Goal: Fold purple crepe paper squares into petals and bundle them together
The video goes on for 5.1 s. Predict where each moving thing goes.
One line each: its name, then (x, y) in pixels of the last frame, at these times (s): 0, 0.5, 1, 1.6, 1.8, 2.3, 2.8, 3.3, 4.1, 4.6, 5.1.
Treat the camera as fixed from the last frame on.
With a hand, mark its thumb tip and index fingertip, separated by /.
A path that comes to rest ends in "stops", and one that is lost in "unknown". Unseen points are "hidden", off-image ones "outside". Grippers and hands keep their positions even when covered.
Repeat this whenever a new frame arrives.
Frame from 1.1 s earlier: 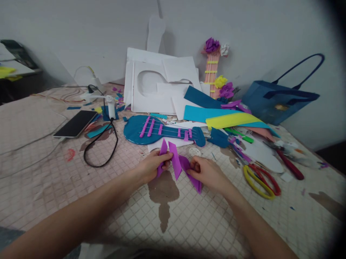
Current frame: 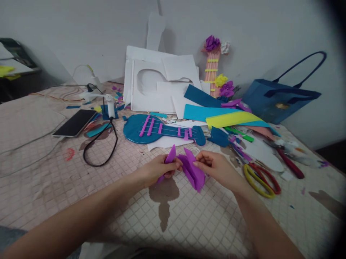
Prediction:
bundle of folded purple crepe paper petals: (169, 162) (168, 162) (168, 161) (165, 157) (175, 160) (171, 156) (176, 162) (176, 164) (174, 168) (168, 161) (172, 164)
left hand: (184, 165)/(182, 168) (183, 166)/(181, 171) (182, 166)/(181, 171) (182, 162)/(180, 163) (184, 161)/(177, 166) (180, 157)/(174, 162) (184, 162)/(177, 168) (178, 150)/(182, 155) (183, 155)/(188, 156) (178, 150)/(185, 149) (182, 154)/(186, 157)
right hand: (194, 162)/(197, 166) (188, 165)/(190, 168) (187, 163)/(189, 168) (188, 159)/(192, 164) (185, 158)/(186, 158) (177, 169)/(177, 148) (184, 160)/(182, 161) (180, 161)/(182, 165) (176, 160)/(177, 162) (174, 171)/(168, 155) (174, 167)/(174, 168)

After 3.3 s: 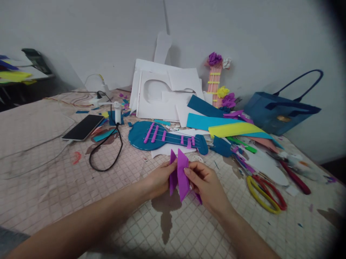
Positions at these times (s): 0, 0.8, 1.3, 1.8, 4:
bundle of folded purple crepe paper petals: (180, 173) (178, 176) (172, 169) (176, 173) (167, 161)
left hand: (182, 159)/(186, 164) (187, 163)/(192, 165) (183, 159)/(189, 158) (186, 163)/(191, 166) (174, 161)/(174, 156)
right hand: (184, 169)/(185, 174) (181, 169)/(181, 170) (178, 180)/(172, 163) (178, 175)/(178, 176) (187, 184)/(188, 183)

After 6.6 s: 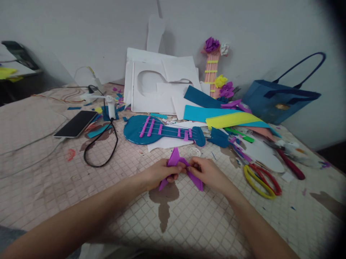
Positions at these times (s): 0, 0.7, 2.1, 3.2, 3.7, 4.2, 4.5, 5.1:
bundle of folded purple crepe paper petals: (171, 166) (168, 159) (176, 165) (175, 164) (169, 157) stops
left hand: (186, 169)/(186, 169) (184, 160)/(176, 164) (186, 163)/(176, 168) (186, 164)/(176, 167) (180, 156)/(174, 159) stops
right hand: (188, 167)/(192, 171) (184, 161)/(187, 167) (185, 159)/(187, 164) (183, 157)/(184, 162) (178, 163)/(181, 174) (183, 159)/(181, 152) (178, 166)/(179, 144) (188, 154)/(180, 148)

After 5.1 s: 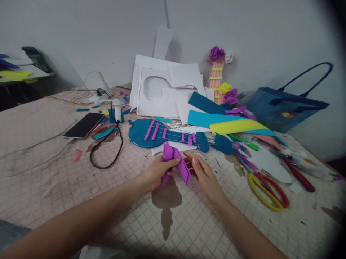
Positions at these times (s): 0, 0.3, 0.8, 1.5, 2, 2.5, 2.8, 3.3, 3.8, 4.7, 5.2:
bundle of folded purple crepe paper petals: (174, 160) (175, 162) (176, 164) (181, 167) (180, 168) (180, 168) (181, 169) (179, 166) (174, 160) (172, 157) (172, 158)
left hand: (184, 159)/(177, 162) (186, 162)/(180, 165) (187, 163)/(179, 167) (190, 171)/(182, 172) (190, 169)/(182, 172) (188, 167)/(180, 172) (189, 169)/(180, 172) (186, 166)/(178, 170) (184, 160)/(175, 164) stops
right hand: (192, 159)/(184, 153) (189, 160)/(183, 157) (189, 160)/(184, 159) (189, 162)/(191, 166) (190, 161)/(189, 165) (190, 161)/(189, 166) (190, 162)/(191, 164) (187, 163)/(190, 169) (188, 162)/(188, 171) (181, 170)/(182, 176) (182, 169)/(178, 154)

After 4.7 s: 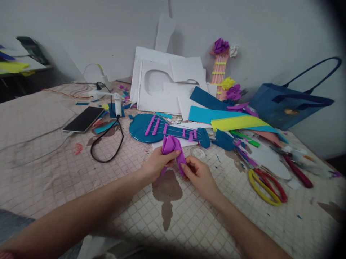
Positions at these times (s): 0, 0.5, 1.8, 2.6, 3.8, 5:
bundle of folded purple crepe paper petals: (172, 152) (173, 153) (175, 157) (176, 158) (179, 163) (183, 164)
left hand: (183, 152)/(174, 156) (183, 153)/(176, 157) (186, 154)/(179, 159) (187, 156)/(179, 159) (188, 154)/(190, 152) (181, 163)/(184, 166)
right hand: (181, 165)/(183, 171) (183, 164)/(179, 149) (184, 161)/(180, 150) (184, 159)/(185, 161) (180, 159)/(180, 162) (184, 168)/(181, 167)

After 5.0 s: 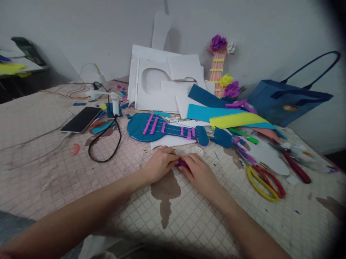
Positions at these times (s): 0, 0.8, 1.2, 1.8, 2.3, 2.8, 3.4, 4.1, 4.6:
bundle of folded purple crepe paper petals: (181, 163) (180, 163) (183, 156) (181, 158) (181, 158) (182, 159) (177, 145) (174, 147) (172, 146)
small roll of clear tape: (197, 151) (197, 151) hidden hidden hidden hidden (196, 150) (190, 153) (190, 146)
left hand: (179, 161)/(182, 164) (179, 160)/(182, 161) (186, 157)/(182, 156) (184, 156)/(178, 158) (185, 161)/(179, 161) (185, 160)/(179, 162) (182, 146)/(175, 148) (178, 149)/(181, 148) (176, 145)/(180, 145)
right hand: (182, 166)/(180, 165) (186, 163)/(180, 164) (187, 156)/(183, 157) (182, 158)/(184, 161) (185, 155)/(185, 157) (191, 150)/(189, 152) (197, 157)/(197, 154) (197, 154)/(187, 155) (190, 155)/(190, 149)

